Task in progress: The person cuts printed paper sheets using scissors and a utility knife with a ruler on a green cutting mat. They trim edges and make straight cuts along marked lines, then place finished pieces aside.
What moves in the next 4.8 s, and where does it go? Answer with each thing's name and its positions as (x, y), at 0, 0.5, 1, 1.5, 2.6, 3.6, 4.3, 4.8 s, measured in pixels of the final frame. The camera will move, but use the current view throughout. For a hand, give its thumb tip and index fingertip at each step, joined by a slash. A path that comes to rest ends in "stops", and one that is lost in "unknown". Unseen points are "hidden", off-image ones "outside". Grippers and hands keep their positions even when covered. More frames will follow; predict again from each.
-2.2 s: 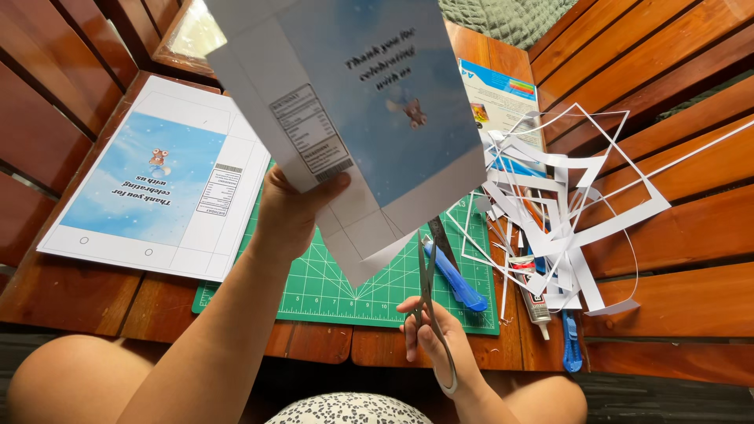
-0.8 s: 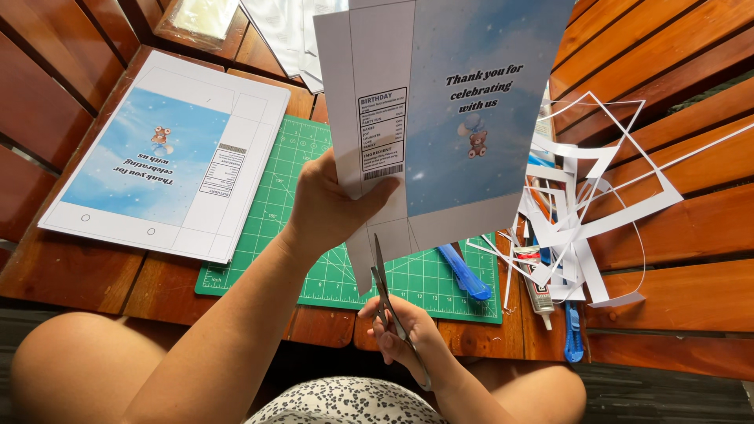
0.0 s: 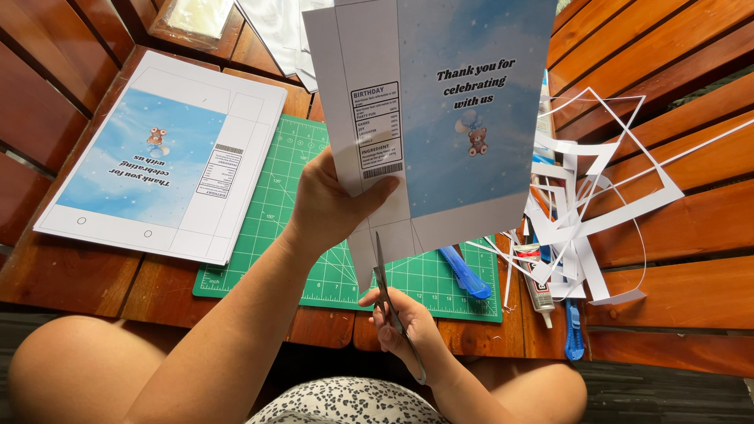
trimmed blue printed sheet: (431, 115) (432, 116) (434, 117) (433, 116) (426, 113) (439, 122) stops
left hand: (392, 181)/(385, 160) (392, 181)/(385, 160) (394, 182)/(386, 161) (393, 182)/(384, 159) (389, 179)/(382, 160) (402, 187)/(397, 165) stops
right hand: (374, 323)/(364, 306) (374, 325)/(362, 306) (373, 324)/(363, 306) (376, 319)/(369, 316) (380, 316)/(375, 321) (389, 314)/(376, 314) (395, 319)/(376, 316) (395, 318)/(378, 317)

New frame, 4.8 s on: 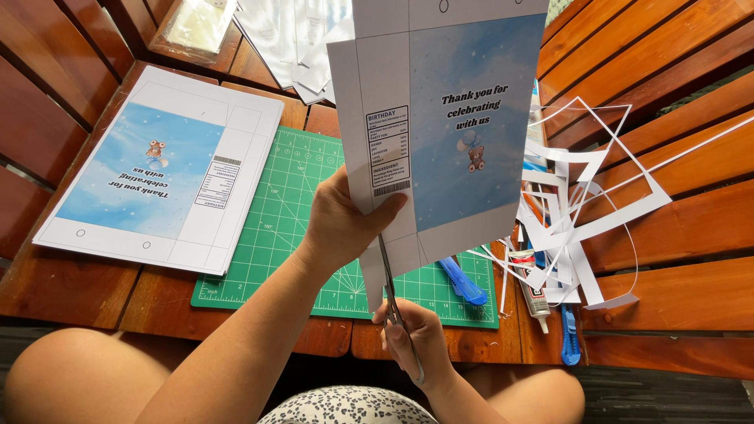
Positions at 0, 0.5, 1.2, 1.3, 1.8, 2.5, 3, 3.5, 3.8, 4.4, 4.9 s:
trimmed blue printed sheet: (436, 135) (434, 131) (278, 101) (273, 103) (297, 105) (374, 154) (325, 121) (347, 112) (358, 110) (364, 104) (365, 101)
metal scissors: (394, 309) (390, 308) (375, 288) (373, 287) (572, 155) (487, 189) (398, 280) (381, 268) (383, 269) (385, 273) (388, 274)
L-shaped white paper scrap: hidden hidden (359, 275) (358, 277) (547, 128) (529, 212) stops
left hand: (400, 198)/(395, 177) (398, 195)/(391, 174) (267, 158)/(242, 129) (268, 161)/(237, 132) (287, 162)/(266, 138) (354, 202)/(337, 188) (330, 176)/(317, 136) (347, 182)/(334, 142) (351, 187)/(336, 141) (356, 191)/(342, 141) (356, 189)/(343, 138)
right hand: (393, 325)/(376, 324) (384, 324)/(377, 321) (401, 291)/(387, 278) (408, 290)/(390, 279) (563, 176)/(579, 153) (449, 213)/(468, 204) (388, 304)/(382, 293) (374, 286)/(363, 282) (379, 291)/(366, 282) (377, 295)/(365, 286) (377, 295)/(370, 289)

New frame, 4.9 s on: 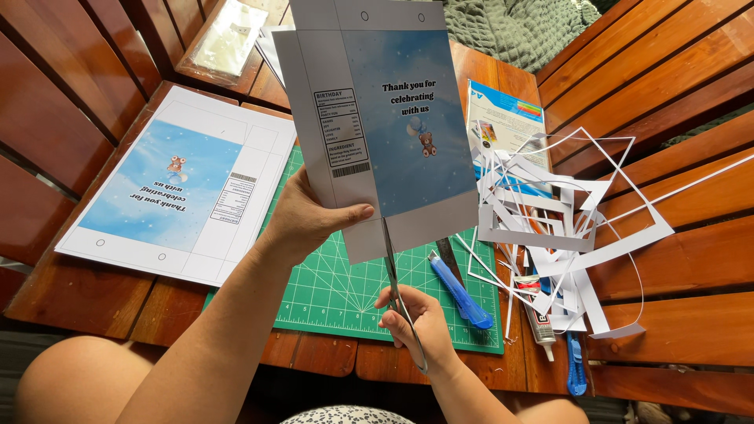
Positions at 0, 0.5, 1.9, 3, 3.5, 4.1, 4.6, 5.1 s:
trimmed blue printed sheet: (382, 130) (382, 127) (408, 141) (414, 145) (383, 127) (399, 133) stops
metal scissors: (396, 294) (397, 296) (407, 291) (411, 289) (404, 309) (395, 298) stops
left hand: (370, 211)/(359, 162) (372, 211)/(361, 165) (390, 226)/(382, 185) (396, 231)/(386, 187) (366, 208)/(359, 159) (367, 215)/(366, 162) stops
right hand: (385, 314)/(378, 308) (385, 312)/(381, 311) (399, 309)/(385, 303) (403, 307)/(390, 304) (403, 336)/(387, 317) (398, 330)/(375, 316) stops

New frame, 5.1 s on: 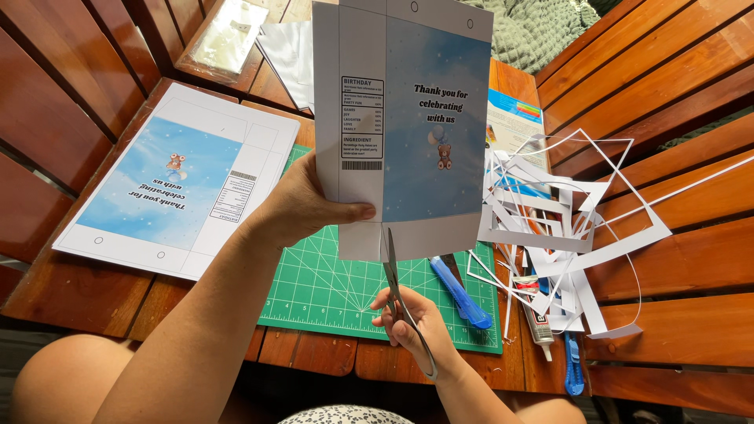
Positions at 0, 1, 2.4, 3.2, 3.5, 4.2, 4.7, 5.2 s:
trimmed blue printed sheet: (404, 130) (403, 127) (405, 123) (421, 131) (419, 131) (428, 140) stops
left hand: (370, 215)/(372, 166) (371, 214)/(373, 165) (371, 213)/(372, 164) (383, 220)/(388, 175) (382, 221)/(386, 170) (388, 229)/(392, 178) stops
right hand: (397, 326)/(374, 310) (393, 323)/(376, 310) (398, 321)/(381, 316) (403, 316)/(386, 309) (403, 314)/(385, 308) (405, 316)/(382, 303) (405, 313)/(386, 305) (400, 310)/(387, 304)

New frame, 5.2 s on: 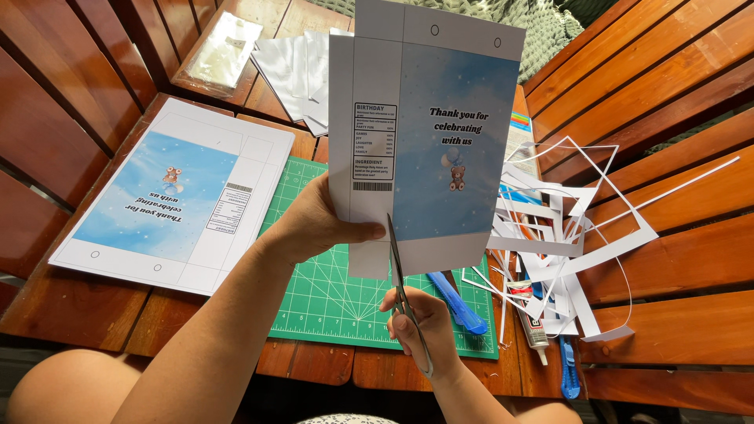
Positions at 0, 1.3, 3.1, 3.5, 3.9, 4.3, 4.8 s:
trimmed blue printed sheet: (423, 146) (349, 151) (328, 95) (364, 80) stops
metal scissors: (402, 294) (407, 223) (479, 301) (449, 303) (482, 269) (528, 248) (521, 251)
blue utility knife: (457, 303) (457, 303) (457, 303) (453, 288) (488, 263) (522, 256) (511, 253)
uncut blue printed sheet: (176, 196) (176, 196) (176, 196) (176, 196) (176, 196) (176, 196) (196, 194)
left hand: (381, 236)/(386, 185) (338, 193)/(328, 185) (312, 103)/(284, 80) (327, 137)/(312, 111) (190, 204)/(149, 177) (177, 217)/(99, 198) (173, 217)/(93, 199)
right hand: (396, 316)/(383, 311) (377, 245)/(395, 231) (461, 308)/(471, 304) (438, 322)/(451, 296) (477, 279)/(485, 267) (519, 269)/(539, 257) (524, 274)/(545, 253)

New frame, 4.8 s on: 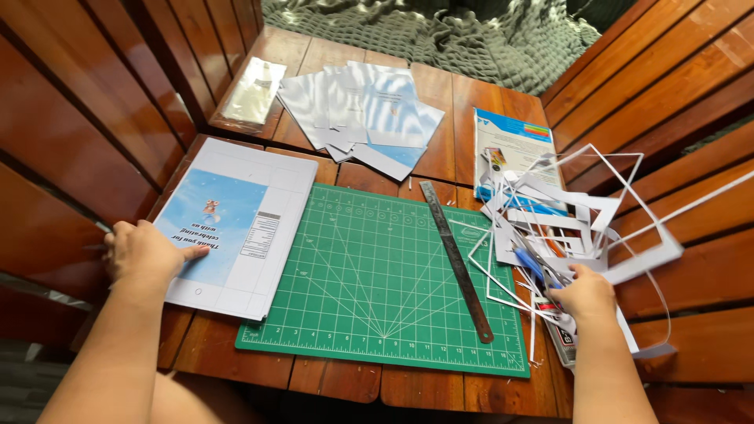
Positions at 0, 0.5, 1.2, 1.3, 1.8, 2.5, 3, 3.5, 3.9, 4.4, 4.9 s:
dark metal ruler: (456, 261) (447, 247) (471, 266) (479, 258) (441, 266) (428, 272) stops
uncut blue printed sheet: (230, 227) (228, 228) (343, 282) (349, 281) (354, 277) (348, 274) stops
left hand: (210, 248)/(143, 235) (183, 239)/(145, 225) (305, 223)/(302, 227) (313, 226)/(310, 226) (373, 235)/(370, 207) (425, 278)/(409, 228) (422, 280)/(404, 221) (421, 281)/(401, 222) (422, 280)/(401, 222) (422, 281)/(402, 221) (425, 291)/(402, 220)
right hand: (549, 289)/(571, 267) (454, 301)/(465, 280) (484, 302)/(482, 297) (491, 310)/(492, 300) (458, 328)/(460, 301) (437, 333)/(441, 306) (435, 336)/(438, 310) (437, 337)/(439, 310) (437, 337)/(439, 310) (435, 338)/(439, 309) (435, 342)/(440, 317)

